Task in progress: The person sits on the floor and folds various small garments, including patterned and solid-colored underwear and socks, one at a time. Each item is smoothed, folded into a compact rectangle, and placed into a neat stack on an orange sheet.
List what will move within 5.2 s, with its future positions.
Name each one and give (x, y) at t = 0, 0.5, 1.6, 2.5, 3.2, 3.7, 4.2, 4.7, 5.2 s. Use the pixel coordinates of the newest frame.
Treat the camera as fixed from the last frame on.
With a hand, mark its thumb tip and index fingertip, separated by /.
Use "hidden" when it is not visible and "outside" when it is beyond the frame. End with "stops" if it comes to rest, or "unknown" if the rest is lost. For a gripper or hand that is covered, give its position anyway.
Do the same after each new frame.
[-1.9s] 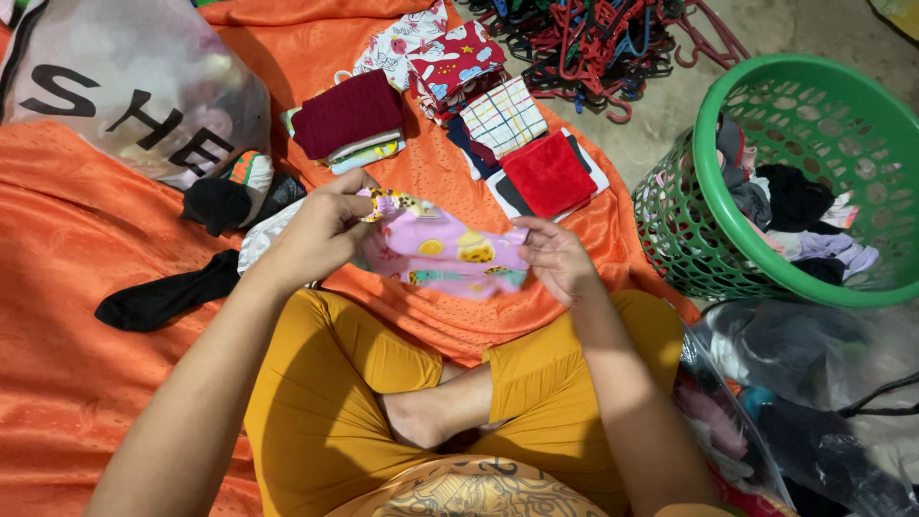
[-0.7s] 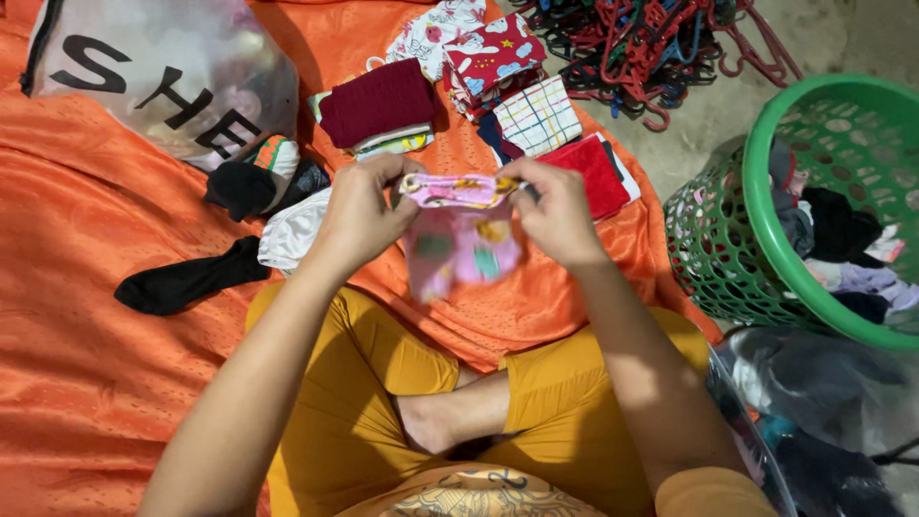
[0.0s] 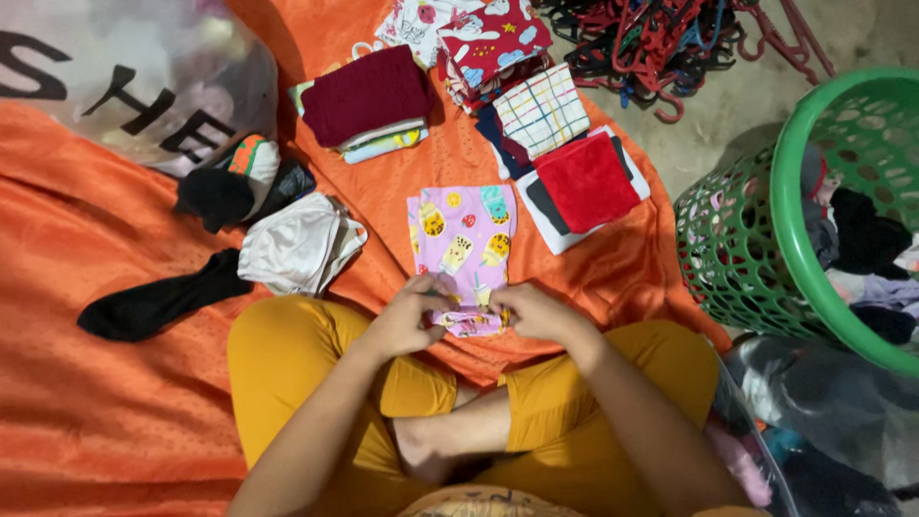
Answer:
pink bubble-tea print shorts: (462, 256) (464, 226) (452, 252) (355, 74) (373, 89) stops
gray underwear with red trim: (817, 213) (817, 213) (817, 213) (817, 213) (817, 213) (817, 213) (800, 210) outside (843, 325)
left hand: (437, 330)/(448, 314) (446, 258)/(430, 219) (443, 257)/(438, 222) (367, 220)/(375, 209) (468, 232)/(470, 209) (831, 319)/(855, 292) (807, 317)/(830, 303) (888, 310)/outside (725, 277)/(721, 282)
right hand: (513, 319)/(501, 311) (492, 244)/(503, 205) (491, 236)/(457, 235) (407, 94)/(387, 84) (492, 210)/(485, 194) (879, 254)/(884, 243) (821, 219)/(821, 215) outside outside

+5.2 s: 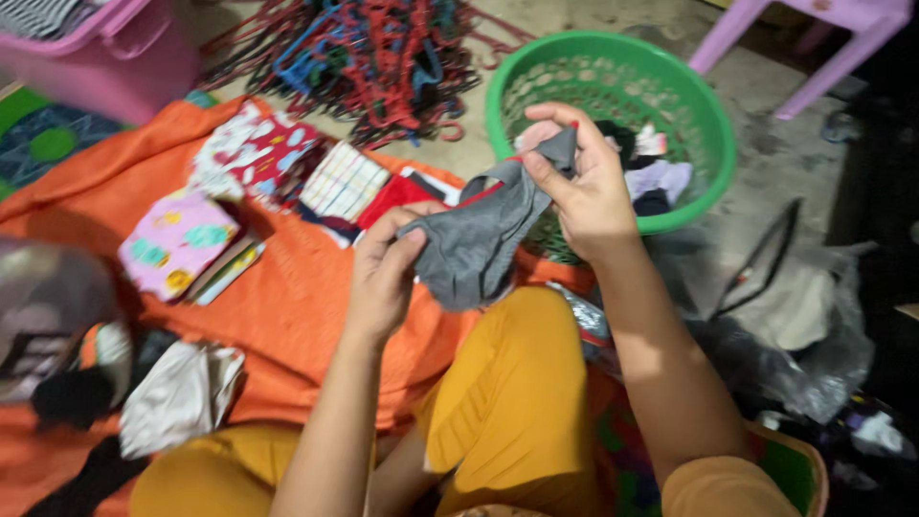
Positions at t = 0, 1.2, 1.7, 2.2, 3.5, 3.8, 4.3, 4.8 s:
gray underwear with red trim: (481, 233) (331, 347) (342, 330) (334, 300) (312, 318) (315, 310) (317, 301) (328, 321)
left hand: (421, 241)/(425, 246) (332, 308)/(330, 306) (331, 303)/(323, 295) (319, 284)/(327, 272) (92, 406)/(123, 387) (130, 381)/(124, 373) (165, 410)/(155, 399) (212, 396)/(207, 396)
right hand: (522, 154)/(530, 110) (364, 277)/(352, 290) (363, 275)/(357, 289) (325, 335)/(317, 299) (476, 215)/(472, 229) (477, 212)/(482, 205) (479, 249)/(480, 233) (462, 286)/(470, 290)

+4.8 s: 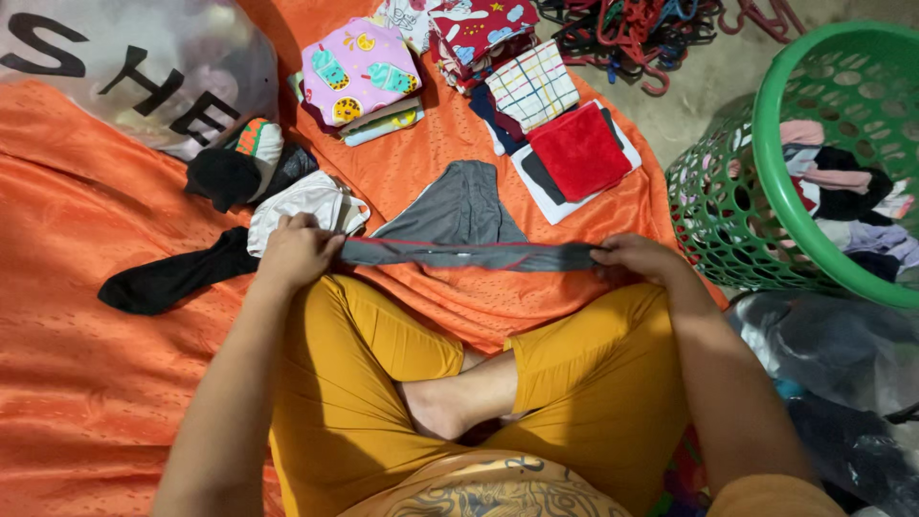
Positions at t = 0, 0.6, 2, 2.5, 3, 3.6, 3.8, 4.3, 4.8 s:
gray underwear with red trim: (462, 227) (468, 225) (464, 209) (466, 200) (470, 202) (450, 219) (457, 220) (474, 219) (454, 221)
left hand: (341, 241)/(334, 239) (431, 279)/(440, 269) (396, 205)/(385, 201) (389, 184)/(390, 169) (423, 219)/(439, 207) (364, 177)/(344, 158) (390, 173)/(371, 161) (477, 241)/(483, 212) (476, 268)/(485, 238)
right hand: (595, 259)/(598, 266) (522, 259)/(515, 254) (491, 250)/(480, 215) (520, 208)/(518, 195) (511, 235)/(503, 211) (550, 224)/(545, 215) (527, 238)/(522, 211) (512, 216)/(510, 207) (468, 215)/(452, 191)

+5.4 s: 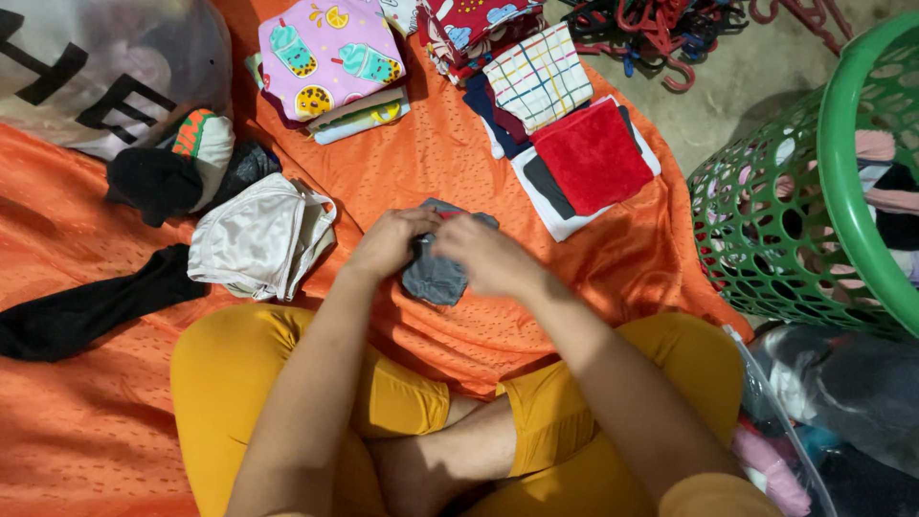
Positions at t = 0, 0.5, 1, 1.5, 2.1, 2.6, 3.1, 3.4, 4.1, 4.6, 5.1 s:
gray underwear with red trim: (438, 258) (463, 224) (465, 223) (462, 228) (472, 224) (482, 237) (441, 274) (493, 268) (438, 256) (419, 269) (462, 264)
left hand: (410, 247)/(439, 232) (440, 246)/(437, 222) (442, 221)/(433, 225) (440, 224)/(438, 241) (438, 215)/(437, 207) (444, 237)/(460, 236) (424, 229)/(438, 247) (472, 291)/(483, 266) (409, 229)/(420, 231) (369, 223)/(400, 233) (381, 227)/(440, 239)
right hand: (472, 265)/(436, 249) (477, 208)/(466, 205) (445, 259)/(447, 251) (460, 255)/(460, 217) (464, 212)/(465, 201) (486, 221)/(485, 211) (466, 258)/(453, 251) (530, 230)/(510, 226) (455, 279)/(458, 265) (459, 248)/(457, 241) (532, 210)/(490, 220)

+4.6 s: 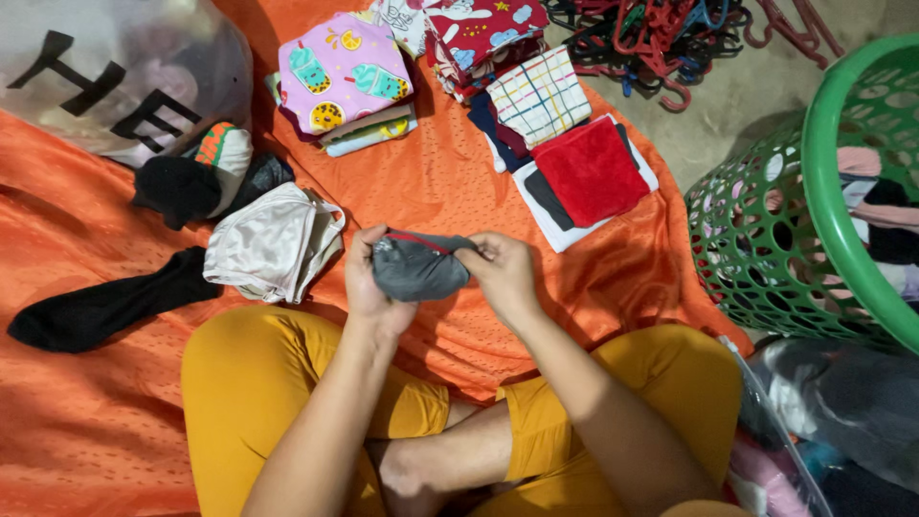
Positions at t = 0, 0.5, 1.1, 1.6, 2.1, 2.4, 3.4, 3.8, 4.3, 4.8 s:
gray underwear with red trim: (421, 266) (461, 260) (387, 314) (296, 320) (310, 223) (325, 206) (171, 174) stops
bundled black socks: (177, 188) (177, 188) (177, 188) (177, 188) (177, 188) (178, 199) (170, 260) stops
left hand: (375, 225)/(404, 234) (386, 228)/(441, 241) (334, 261)/(375, 271) (268, 301)/(262, 283) (264, 183)/(211, 142) (209, 206)/(184, 178) (253, 229)/(212, 191) (637, 275)/(662, 232) (873, 320)/(868, 296) (846, 324)/(836, 303)
right hand: (460, 251)/(458, 244) (529, 214)/(489, 223) (435, 289)/(432, 288) (360, 279)/(350, 264) (341, 258)/(347, 223) (337, 243)/(357, 212) (266, 226)/(258, 182) (670, 249)/(670, 221) (906, 258)/(901, 248) (760, 274)/(777, 252)

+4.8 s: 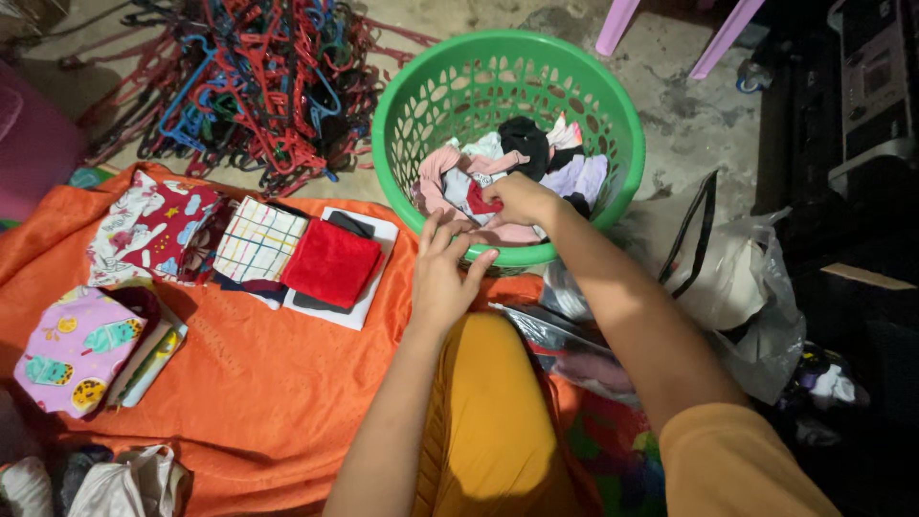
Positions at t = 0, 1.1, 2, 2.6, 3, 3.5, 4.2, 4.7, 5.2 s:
red briefs with Marc waistband: (482, 198) (166, 413) (209, 393) (205, 410) (186, 365) (215, 389) (291, 450) (212, 404) (236, 403)
left hand: (493, 252)/(481, 242) (154, 284)/(141, 295) (199, 420)/(180, 422) outside outside (55, 449)/(43, 421) outside (209, 504)/(193, 466) (147, 488)/(136, 476)
right hand: (491, 224)/(489, 201) (236, 343)/(232, 237) (322, 238)/(322, 223) (412, 238)/(382, 240) (403, 224)/(397, 238) (402, 251)/(383, 253) (314, 339)/(307, 322) (355, 313)/(344, 302) (380, 271)/(373, 265)

